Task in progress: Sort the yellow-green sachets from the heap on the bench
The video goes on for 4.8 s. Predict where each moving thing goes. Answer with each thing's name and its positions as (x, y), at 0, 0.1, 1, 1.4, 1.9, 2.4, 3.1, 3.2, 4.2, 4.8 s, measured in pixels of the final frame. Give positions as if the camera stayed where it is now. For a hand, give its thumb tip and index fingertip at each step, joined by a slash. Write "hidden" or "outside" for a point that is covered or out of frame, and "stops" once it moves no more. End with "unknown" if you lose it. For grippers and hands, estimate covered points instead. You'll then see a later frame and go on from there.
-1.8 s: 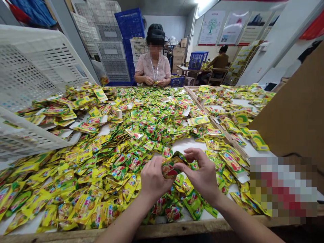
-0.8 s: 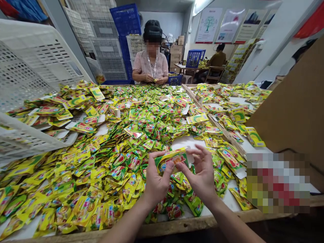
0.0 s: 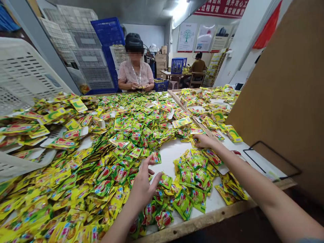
bunch of yellow-green sachets: (194, 141) (194, 141) (195, 148) (189, 154) (192, 152) (174, 176) (171, 158) (171, 162) (160, 158) hidden
small yellow-green carton: hidden hidden hidden hidden (171, 133) (171, 156) (157, 170) (158, 173) (157, 172) (155, 169)
left hand: (159, 172)/(153, 156) (161, 170)/(159, 156) (181, 142)/(176, 142) (179, 144)/(179, 152) (164, 137)/(165, 134) (157, 160)/(155, 150) (163, 172)/(153, 162) (162, 172)/(154, 163) (162, 173)/(153, 159) (159, 174)/(152, 160)
right hand: (190, 138)/(192, 139) (190, 138)/(192, 139) (197, 146)/(193, 146) (186, 153)/(183, 151) (192, 151)/(190, 150) (171, 180)/(166, 170) (169, 164)/(165, 162) (169, 166)/(169, 170) (163, 159)/(161, 157) (155, 171)/(156, 165)

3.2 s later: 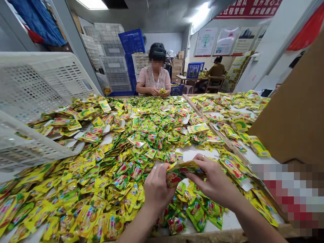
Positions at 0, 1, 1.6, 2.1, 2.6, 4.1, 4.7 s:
bunch of yellow-green sachets: (188, 167) (177, 161) hidden hidden hidden hidden hidden
small yellow-green carton: (174, 175) (172, 174) (171, 172) (167, 166) (233, 126) hidden hidden
bunch of yellow-green sachets: hidden hidden hidden hidden hidden (187, 173) (208, 162)
left hand: (177, 175)/(170, 165) (177, 177)/(169, 162) (174, 177)/(168, 162) (168, 169)/(161, 156) (166, 168)/(163, 157) (182, 165)/(180, 167) (201, 157)/(203, 159)
right hand: (186, 170)/(186, 175) (179, 163)/(177, 161) (171, 173)/(172, 167) (172, 166)/(176, 156) (237, 127)/(246, 121) (191, 170)/(186, 166) (213, 160)/(211, 158)

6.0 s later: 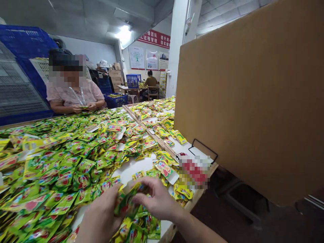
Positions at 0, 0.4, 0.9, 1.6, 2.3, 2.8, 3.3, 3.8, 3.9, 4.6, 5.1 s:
bunch of yellow-green sachets: (136, 192) (114, 201) (101, 202) hidden hidden hidden hidden hidden hidden hidden hidden
small yellow-green carton: (125, 201) (115, 204) (111, 205) (102, 212) (96, 207) (113, 205) hidden hidden hidden hidden hidden
bunch of yellow-green sachets: hidden hidden hidden hidden hidden hidden hidden (121, 208) (117, 201) (80, 238) (119, 183)
left hand: (118, 206)/(122, 187) (113, 213)/(102, 202) (93, 219)/(84, 213) (85, 225)/(71, 219) (60, 230)/(56, 218) (63, 226)/(66, 213) (68, 234)/(71, 228) (76, 240)/(82, 229) (76, 231)/(80, 224) (80, 223)/(83, 226) (109, 151)/(108, 150)
right hand: (133, 195)/(131, 187) (116, 203)/(111, 196) (101, 209)/(93, 202) (70, 220)/(73, 208) (61, 223)/(65, 222) (94, 202)/(103, 190) (123, 191)/(118, 188) (120, 216)/(116, 213) (114, 213)/(110, 209) (75, 229)/outside (115, 183)/(117, 181)

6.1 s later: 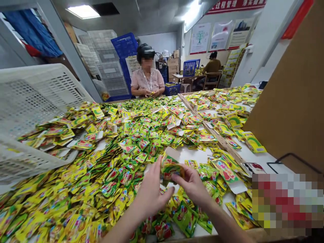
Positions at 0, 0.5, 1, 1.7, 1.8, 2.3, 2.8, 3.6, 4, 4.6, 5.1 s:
bunch of yellow-green sachets: (171, 177) (175, 166) (167, 165) hidden hidden hidden hidden hidden hidden hidden hidden
small yellow-green carton: (171, 164) (162, 176) (159, 178) (155, 176) (158, 178) (154, 175) (153, 172) hidden hidden hidden hidden
bunch of yellow-green sachets: hidden hidden hidden hidden hidden hidden hidden hidden (183, 157) (174, 169) (194, 159)
left hand: (170, 182)/(163, 158) (166, 182)/(160, 166) (162, 182)/(155, 166) (161, 184)/(154, 165) (161, 185)/(157, 166) (158, 175)/(152, 170) (154, 173)/(149, 169) (160, 181)/(164, 176) (163, 170)/(165, 161) (166, 181)/(173, 183) (178, 154)/(181, 154)
right hand: (171, 176)/(168, 169) (174, 171)/(166, 165) (162, 165)/(161, 163) (153, 183)/(152, 177) (153, 184)/(155, 184) (157, 171)/(156, 169) (158, 171)/(162, 162) (183, 166)/(181, 165) (182, 157)/(186, 158) (176, 168)/(178, 167) (193, 158)/(194, 158)

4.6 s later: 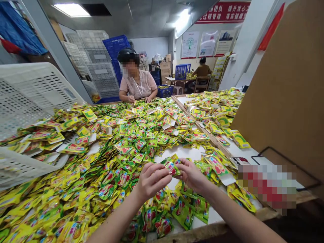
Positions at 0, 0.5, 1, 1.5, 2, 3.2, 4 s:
bunch of yellow-green sachets: (172, 166) (190, 155) (193, 154) (197, 151) (176, 160) hidden hidden
small yellow-green carton: hidden hidden (167, 120) (171, 142) (162, 168) (160, 169) hidden
left hand: (166, 178)/(172, 179) (175, 152)/(178, 152) (173, 135)/(171, 131) (169, 149)/(169, 135) (165, 170)/(160, 158) (163, 178)/(159, 164) (157, 174)/(154, 159)
right hand: (174, 164)/(176, 164) (190, 155)/(190, 155) (193, 152)/(191, 151) (196, 150)/(198, 151) (172, 166)/(170, 160) (157, 173)/(157, 177) (176, 146)/(169, 139)

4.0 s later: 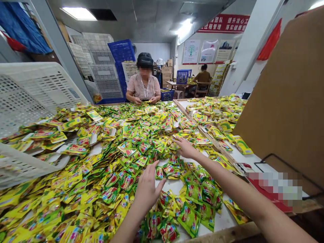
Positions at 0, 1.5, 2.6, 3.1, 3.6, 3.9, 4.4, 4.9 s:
bunch of yellow-green sachets: hidden (193, 161) (239, 152) (223, 152) (185, 170) (179, 173) hidden hidden
small yellow-green carton: (223, 172) (223, 172) hidden (180, 161) (171, 179) (172, 181) (174, 178) (173, 174)
left hand: (162, 177)/(159, 162) (169, 167)/(171, 170) (223, 175)/(224, 170) (183, 167)/(177, 152) (171, 181)/(167, 169) (169, 184)/(168, 171) (177, 182)/(171, 168) (178, 181)/(172, 166)
right hand: (180, 149)/(173, 142) (189, 161)/(188, 161) (242, 149)/(237, 151) (219, 155)/(217, 153) (183, 169)/(181, 168) (178, 177)/(178, 180) (181, 175)/(181, 175) (176, 176)/(173, 174)

